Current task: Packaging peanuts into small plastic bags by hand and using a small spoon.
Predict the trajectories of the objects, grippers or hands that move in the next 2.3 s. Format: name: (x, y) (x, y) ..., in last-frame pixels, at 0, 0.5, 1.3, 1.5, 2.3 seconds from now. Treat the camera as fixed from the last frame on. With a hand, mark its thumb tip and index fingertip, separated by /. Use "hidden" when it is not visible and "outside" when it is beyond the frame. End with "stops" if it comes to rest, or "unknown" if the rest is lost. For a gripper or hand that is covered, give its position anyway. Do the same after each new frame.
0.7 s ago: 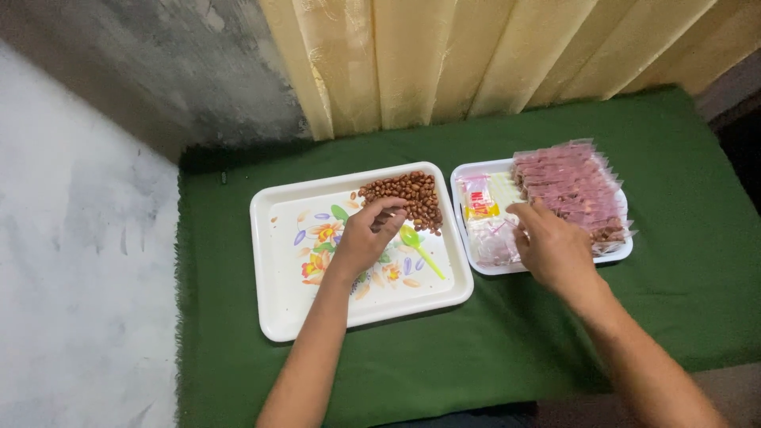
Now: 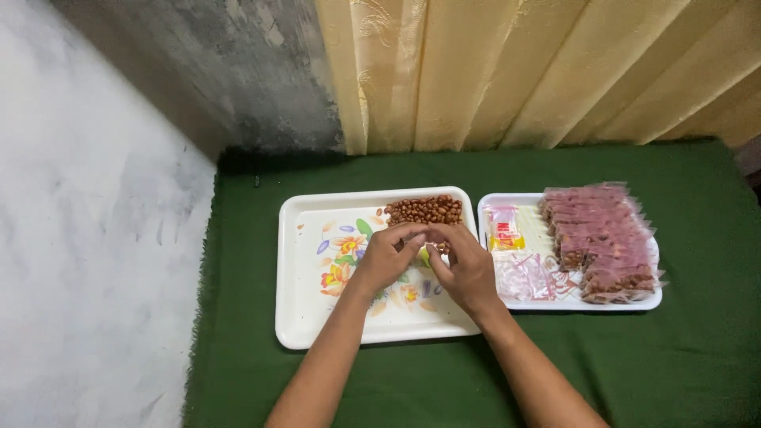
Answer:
left hand: (423, 236)/(429, 227) (422, 239)/(428, 226) (434, 261)/(434, 225) (434, 258)/(433, 225) (416, 227)/(419, 212)
right hand: (432, 246)/(427, 229) (438, 244)/(439, 222) (440, 244)/(447, 221) (446, 240)/(448, 220) (443, 242)/(442, 242)

